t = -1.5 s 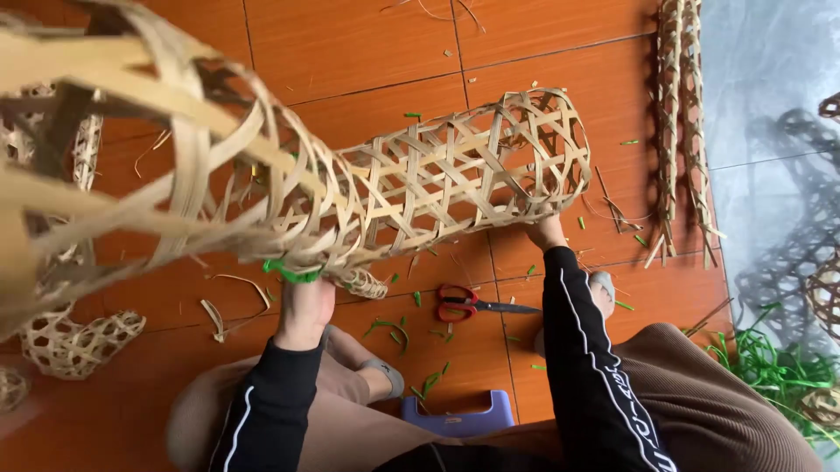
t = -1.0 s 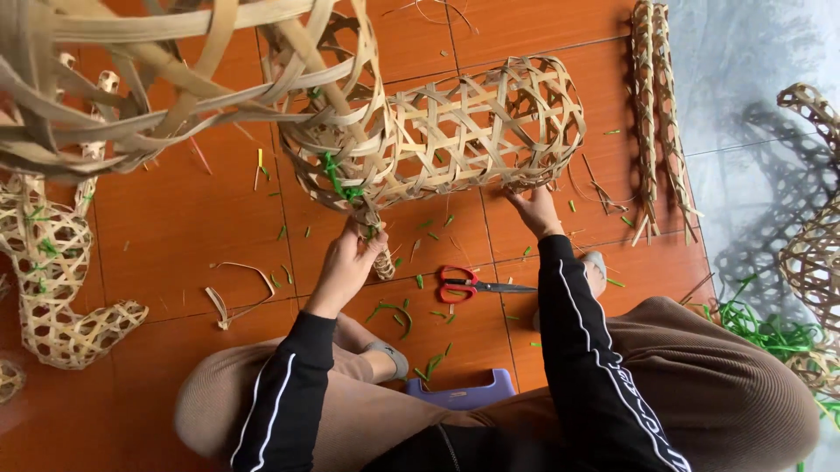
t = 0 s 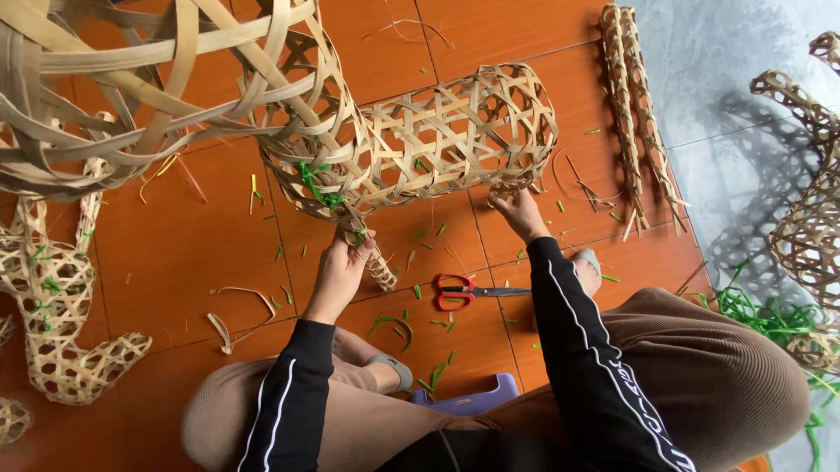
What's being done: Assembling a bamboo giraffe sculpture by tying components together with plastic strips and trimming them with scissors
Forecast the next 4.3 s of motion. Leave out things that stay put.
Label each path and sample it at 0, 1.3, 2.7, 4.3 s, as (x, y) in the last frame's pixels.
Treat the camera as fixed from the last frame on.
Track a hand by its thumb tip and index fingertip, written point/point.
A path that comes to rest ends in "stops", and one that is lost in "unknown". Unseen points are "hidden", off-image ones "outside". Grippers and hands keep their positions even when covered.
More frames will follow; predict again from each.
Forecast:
left hand: (372, 238)/(367, 230) (318, 235)/(311, 221) (313, 210)/(343, 267) (320, 208)/(358, 264)
right hand: (489, 198)/(503, 175) (471, 224)/(487, 210) (367, 262)/(369, 240) (422, 294)/(415, 295)

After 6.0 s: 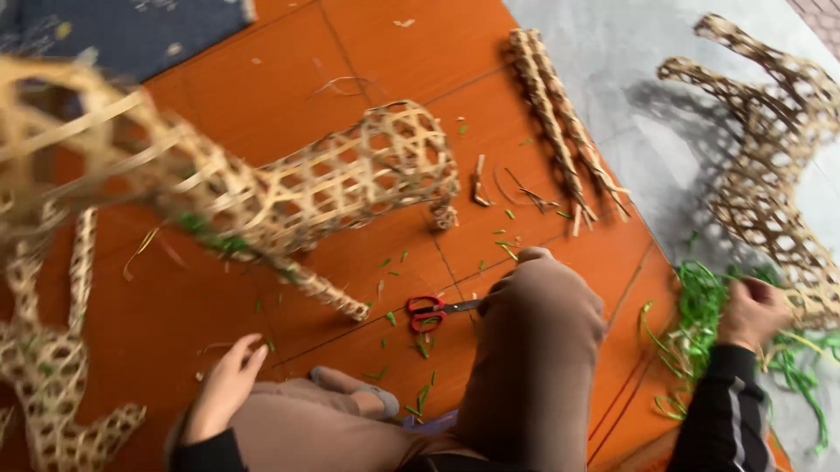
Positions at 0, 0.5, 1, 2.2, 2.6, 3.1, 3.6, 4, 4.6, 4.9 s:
green plastic strip: (732, 278) (557, 298) (278, 331) (278, 324) (283, 326) (274, 286) (232, 327) (228, 329) (241, 341) (250, 328)
left hand: (262, 348)/(259, 337) (292, 369)/(299, 337) (267, 319)/(273, 330) (213, 253)/(240, 249) (219, 259)/(227, 265) (238, 309)/(242, 317) (245, 292)/(253, 276) (249, 289)/(248, 284) (235, 289)/(237, 288) (216, 296)/(228, 296)
right hand: (733, 283)/(736, 276) (526, 294)/(501, 276) (286, 340)/(282, 335) (277, 254)/(287, 273) (269, 266)/(279, 287) (280, 254)/(287, 275) (233, 313)/(238, 300) (241, 304)/(239, 296) (233, 292)/(219, 290) (272, 280)/(265, 281)

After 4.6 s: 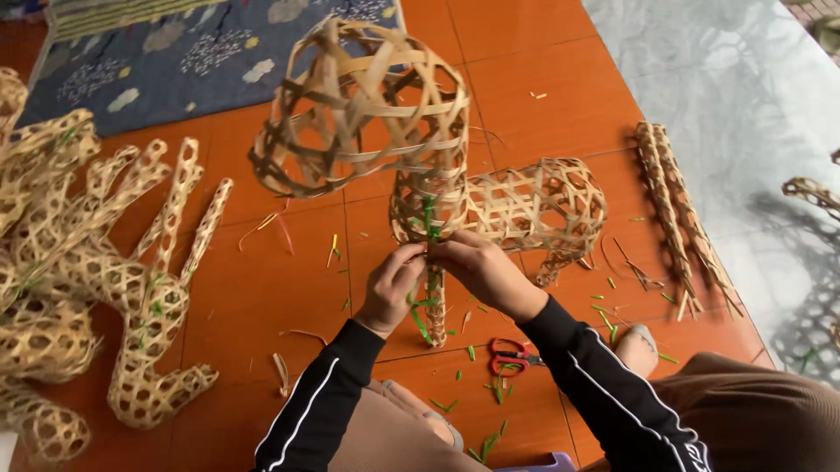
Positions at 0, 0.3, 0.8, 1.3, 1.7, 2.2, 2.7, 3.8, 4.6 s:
green plastic strip: (420, 304) (422, 298) (419, 297) (430, 321) (424, 308) (419, 290) (447, 291) (408, 224) (375, 214)
left hand: (423, 260)/(424, 259) (414, 260)/(417, 263) (422, 273)/(417, 288) (413, 274)/(418, 263) (403, 269)/(408, 263) (408, 267)/(408, 267) (394, 258)/(397, 252) (394, 261)/(390, 257) (391, 265)/(389, 274)
right hand: (431, 259)/(420, 255) (443, 264)/(438, 262) (456, 251)/(459, 253) (427, 281)/(424, 276) (431, 273)/(430, 275) (402, 304)/(392, 298) (413, 270)/(398, 262) (387, 259)/(380, 261) (418, 253)/(418, 258)

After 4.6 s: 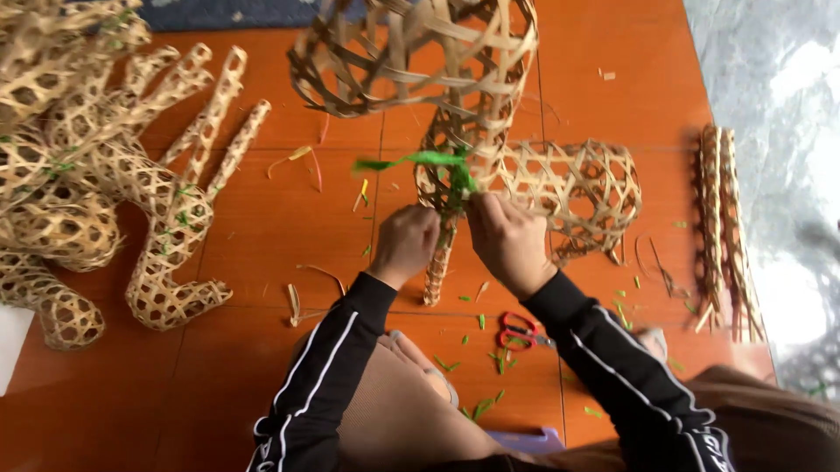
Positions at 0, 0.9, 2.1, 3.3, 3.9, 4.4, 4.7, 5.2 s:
woven bamboo giraffe: (505, 177) (505, 177) (505, 177) (512, 119) (523, 135) (523, 135) (522, 138) (512, 157)
red-handled scissors: (538, 338) (544, 357) (460, 234) (518, 356) (502, 368) stops
green plastic strip: (433, 161) (400, 221) (439, 213) (410, 283) stops
left hand: (437, 218)/(432, 227) (430, 216)/(433, 220) (429, 211)/(440, 221) (446, 196)/(426, 190) (436, 233)/(439, 229) (465, 275)/(459, 269) (501, 262)/(476, 244) (481, 312)/(474, 284)
right hand: (474, 210)/(474, 216) (516, 351)/(526, 363) (469, 260)/(450, 247) (548, 253)/(566, 232) (499, 388)/(501, 387) (504, 386)/(509, 385) (501, 386)/(506, 385) (520, 216)/(536, 201)

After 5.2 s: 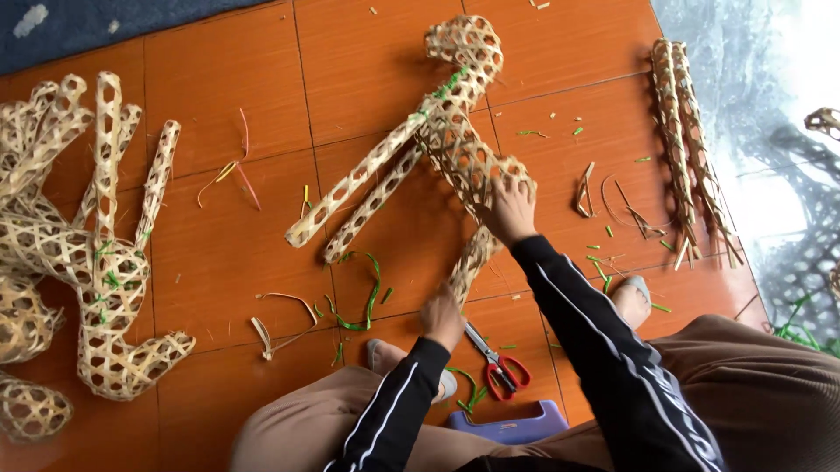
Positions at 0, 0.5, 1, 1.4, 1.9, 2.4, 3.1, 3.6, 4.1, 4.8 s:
woven bamboo giraffe: (453, 142) (457, 157) (456, 155) (455, 157) (457, 159) (478, 143) (496, 146) (491, 146) stops
left hand: (457, 314)/(445, 286) (447, 337)/(436, 309) (446, 344)/(438, 315) (451, 349)/(440, 316) (458, 342)/(445, 308) (502, 264)/(506, 264) (526, 271)/(516, 273) (522, 270)/(509, 264) stops
right hand: (476, 205)/(490, 185) (473, 206)/(489, 162) (472, 211)/(487, 163) (477, 212)/(486, 162) (475, 205)/(489, 158) (520, 292)/(503, 299) (502, 310)/(500, 325) (498, 313)/(510, 294) (497, 308)/(507, 284) (498, 306)/(508, 284)

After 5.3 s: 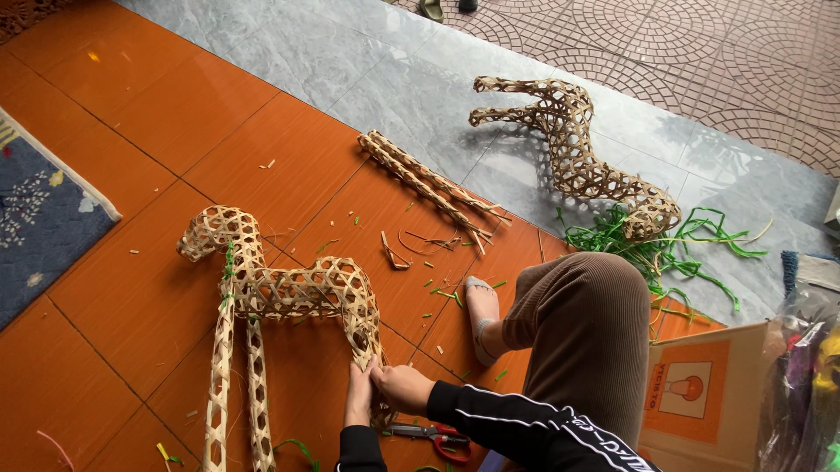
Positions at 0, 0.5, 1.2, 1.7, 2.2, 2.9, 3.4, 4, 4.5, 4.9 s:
woven bamboo giraffe: (273, 292) (273, 292) (271, 297) (267, 298) (264, 291) (275, 301) (205, 238) (246, 323) (239, 324) (246, 325)
left hand: (374, 354)/(370, 358) (373, 352)/(371, 356) (367, 349)/(357, 358) (404, 385)/(400, 377) (390, 366)/(381, 347) (250, 370)/(218, 373) (262, 361)/(236, 361) (295, 398)/(280, 402) stops
right hand: (383, 388)/(373, 366) (383, 388)/(373, 366) (391, 380)/(384, 363) (332, 331)/(363, 314) (334, 309)/(359, 297) (376, 353)/(381, 331) (391, 315)/(387, 279) (379, 312)/(377, 300) (373, 305)/(371, 298) (375, 304)/(372, 296)

